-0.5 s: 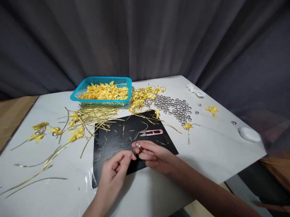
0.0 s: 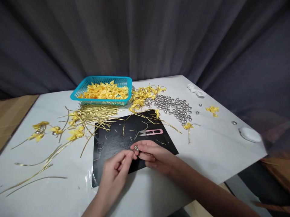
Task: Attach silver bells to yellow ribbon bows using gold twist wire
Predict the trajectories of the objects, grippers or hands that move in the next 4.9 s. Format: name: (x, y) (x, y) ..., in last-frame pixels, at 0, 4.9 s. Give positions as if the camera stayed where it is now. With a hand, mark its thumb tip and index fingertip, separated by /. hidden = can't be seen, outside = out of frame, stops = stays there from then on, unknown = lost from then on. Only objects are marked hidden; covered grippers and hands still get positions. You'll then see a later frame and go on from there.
silver bell: (136, 148) (129, 144)
thin gold wire thread: (134, 152) (175, 108)
left hand: (132, 154)/(134, 161) (128, 147)/(127, 144)

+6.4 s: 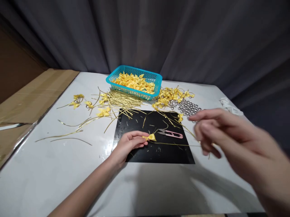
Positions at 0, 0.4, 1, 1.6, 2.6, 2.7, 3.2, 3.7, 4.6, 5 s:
yellow ribbon bow: (150, 137) (149, 134) (150, 134) (150, 134) (150, 134) (150, 134) (150, 134) (150, 136) (150, 133) (149, 132)
thin gold wire thread: (177, 144) (153, 142) (153, 140) (153, 140) (152, 140) (152, 141) (152, 141) (153, 140) stops
left hand: (148, 138)/(149, 136) (149, 138)/(148, 136) (149, 138)/(146, 136) (149, 138)/(146, 137) (149, 138)/(147, 137) (149, 138)/(147, 137) (149, 139)/(147, 137) (150, 140)/(149, 139) (149, 137)/(145, 137) (147, 136)/(143, 137)

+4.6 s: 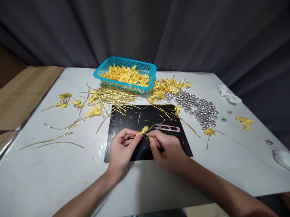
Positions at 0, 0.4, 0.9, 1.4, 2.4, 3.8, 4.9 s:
yellow ribbon bow: (144, 130) (142, 129) (142, 129) (142, 129) (146, 133) (145, 139) (142, 129)
thin gold wire thread: (146, 137) (146, 136) (146, 136) (146, 136) (154, 126) (150, 156) (218, 125)
left hand: (143, 135)/(138, 135) (141, 134)/(137, 135) (141, 134)/(137, 135) (142, 135)/(138, 135) (142, 146)/(150, 145) (144, 145)/(149, 146) (139, 139)/(142, 139)
right hand: (152, 139)/(148, 142) (152, 138)/(148, 141) (151, 140)/(148, 144) (152, 139)/(148, 143) (150, 143)/(146, 140) (147, 135)/(143, 139) unknown

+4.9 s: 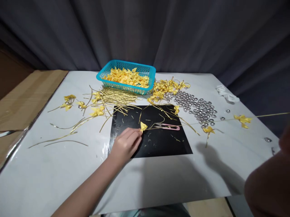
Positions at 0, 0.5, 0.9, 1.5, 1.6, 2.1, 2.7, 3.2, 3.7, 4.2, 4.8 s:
silver bell: hidden hidden (145, 134) (143, 134) (143, 134) (143, 132) (138, 128) (135, 125) (138, 126) hidden hidden
thin gold wire thread: (213, 121) (210, 124) (155, 129) (156, 123) (157, 123) (160, 121) (174, 134) (197, 120) (154, 127) (160, 121) (160, 121)
left hand: (140, 137)/(143, 136) (142, 137)/(144, 139) (144, 136)/(140, 137) (143, 132)/(139, 130) (143, 133)/(139, 129) (140, 129)/(139, 128) (137, 126)/(135, 126) (137, 126)/(135, 127) (137, 127)/(134, 127) (145, 134)/(142, 133) (144, 131)/(144, 135)

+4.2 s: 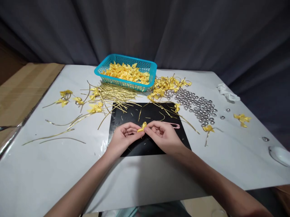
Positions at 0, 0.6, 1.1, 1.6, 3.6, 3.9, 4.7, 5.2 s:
yellow ribbon bow: (143, 127) (143, 130) (143, 129) (144, 132) (137, 126) (143, 128) (141, 132) (142, 132)
thin gold wire thread: (161, 119) (161, 119) (161, 119) (162, 119) (153, 124) (161, 120) stops
left hand: (145, 132)/(142, 131) (144, 129)/(144, 133) (146, 135)/(142, 126) (146, 136)/(144, 127) (132, 128)/(136, 121) (141, 131)/(140, 126) (144, 133)/(143, 127) (145, 137)/(144, 127)
right hand: (144, 129)/(145, 133) (144, 129)/(146, 133) (143, 130)/(145, 133) (143, 132)/(146, 133) (246, 84)/(238, 81) (139, 133)/(147, 133) (142, 132)/(143, 133) (141, 131)/(145, 135)

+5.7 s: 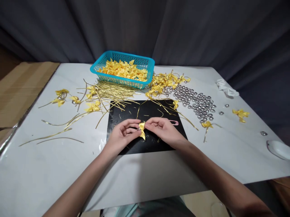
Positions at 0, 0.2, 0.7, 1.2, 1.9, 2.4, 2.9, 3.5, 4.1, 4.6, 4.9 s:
yellow ribbon bow: (142, 130) (140, 130) (139, 126) (140, 130) (137, 128) (139, 125) (140, 124) (139, 123) (140, 125) (139, 123) (137, 122)
thin gold wire thread: (146, 122) (146, 124) (158, 117) (158, 117) (150, 123) (152, 120) (154, 119) (154, 119) (156, 119) (153, 119) (140, 128)
left hand: (143, 132)/(141, 123) (142, 135)/(142, 124) (141, 128)/(138, 129) (145, 132)/(141, 127) (141, 128)/(138, 127) (138, 125)/(137, 125) (140, 126)/(139, 128) (138, 125)/(138, 127) (139, 126)/(139, 131) (137, 123)/(137, 128) (135, 122)/(134, 126)
right hand: (143, 125)/(143, 129) (147, 120)/(147, 124) (137, 134)/(142, 131) (141, 128)/(141, 130) (141, 132)/(138, 131) (141, 128)/(144, 133) (141, 128)/(143, 131) (139, 127)/(141, 130) (139, 132)/(142, 136) (137, 135)/(138, 127) (141, 134)/(147, 140)

